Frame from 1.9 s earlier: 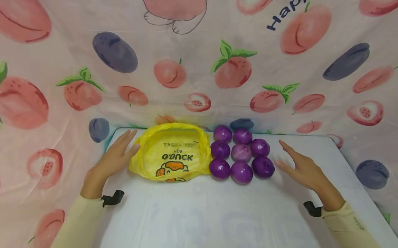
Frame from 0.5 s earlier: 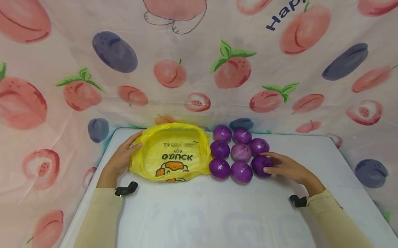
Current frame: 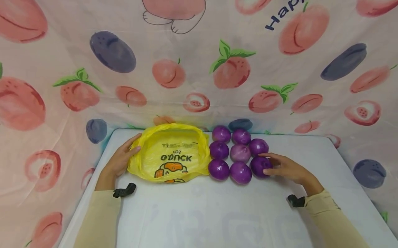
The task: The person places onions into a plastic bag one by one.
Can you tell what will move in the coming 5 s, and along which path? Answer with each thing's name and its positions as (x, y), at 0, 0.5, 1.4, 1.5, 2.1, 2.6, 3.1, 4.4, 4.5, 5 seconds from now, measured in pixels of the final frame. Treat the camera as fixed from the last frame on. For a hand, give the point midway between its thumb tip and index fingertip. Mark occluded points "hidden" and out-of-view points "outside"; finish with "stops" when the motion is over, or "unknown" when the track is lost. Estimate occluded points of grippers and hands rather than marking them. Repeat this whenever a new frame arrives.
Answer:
dark purple onion: (261, 167) (262, 167) (247, 157) (244, 155) (218, 142) (198, 138) (183, 138) (165, 141) stops
right hand: (262, 163) (263, 163) (248, 152) (244, 150) (218, 137) (197, 132) (180, 132) (162, 134) stops

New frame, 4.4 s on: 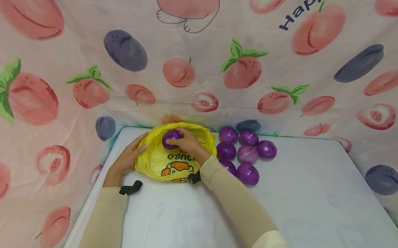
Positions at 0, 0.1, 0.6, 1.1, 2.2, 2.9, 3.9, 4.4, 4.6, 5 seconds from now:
right hand: (170, 133) (169, 133) (167, 135) (167, 134) (166, 133) (172, 135) (211, 138) (237, 136) (249, 133) (269, 128)

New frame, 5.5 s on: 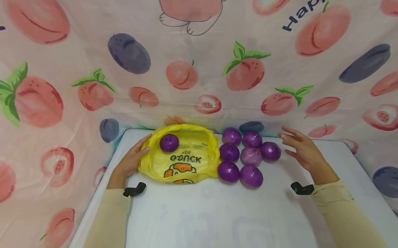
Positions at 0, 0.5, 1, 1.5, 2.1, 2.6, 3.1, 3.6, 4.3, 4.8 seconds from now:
bright purple onion: (271, 152) (271, 152) (269, 152) (270, 152) (270, 144) (253, 142) (238, 140) (224, 145) (200, 150) (185, 152)
right hand: (282, 132) (275, 141) (272, 147) (273, 147) (273, 140) (257, 137) (240, 136) (225, 139) (200, 145) (185, 147)

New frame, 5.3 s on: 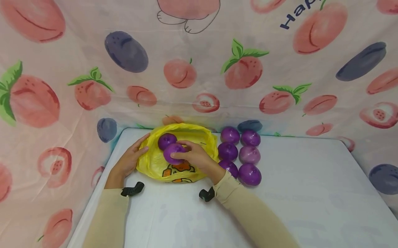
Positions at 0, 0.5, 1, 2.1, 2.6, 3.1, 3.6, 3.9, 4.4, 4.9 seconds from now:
bright purple onion: (175, 154) (167, 156) stops
right hand: (174, 148) (167, 151) (165, 151) (165, 150) (166, 149) (170, 146) (175, 142) (185, 138) (209, 133) (237, 133)

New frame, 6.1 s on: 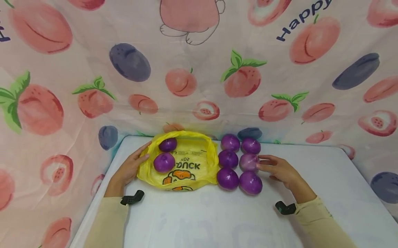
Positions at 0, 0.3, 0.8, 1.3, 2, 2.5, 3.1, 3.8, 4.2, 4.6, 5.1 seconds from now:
pale purple onion: (249, 163) (249, 163) (249, 162) (249, 162) (250, 162) (250, 162) (251, 163) (251, 163) (246, 161) (236, 162) (223, 160)
right hand: (258, 160) (257, 161) (253, 160) (254, 160) (255, 160) (256, 160) (256, 161) (257, 161) (252, 159) (242, 159) (229, 156)

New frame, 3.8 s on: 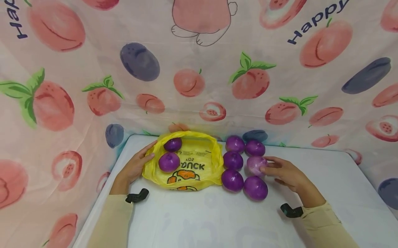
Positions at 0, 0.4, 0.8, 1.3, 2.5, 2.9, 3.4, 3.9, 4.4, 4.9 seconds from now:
pale purple onion: (257, 165) (252, 163) (242, 164) (230, 161) (191, 162) (181, 164) (175, 169) (170, 171) (168, 174) (166, 175)
right hand: (262, 163) (258, 161) (248, 161) (234, 158) (194, 159) (185, 160) (178, 163) (173, 166) (170, 169) (169, 172)

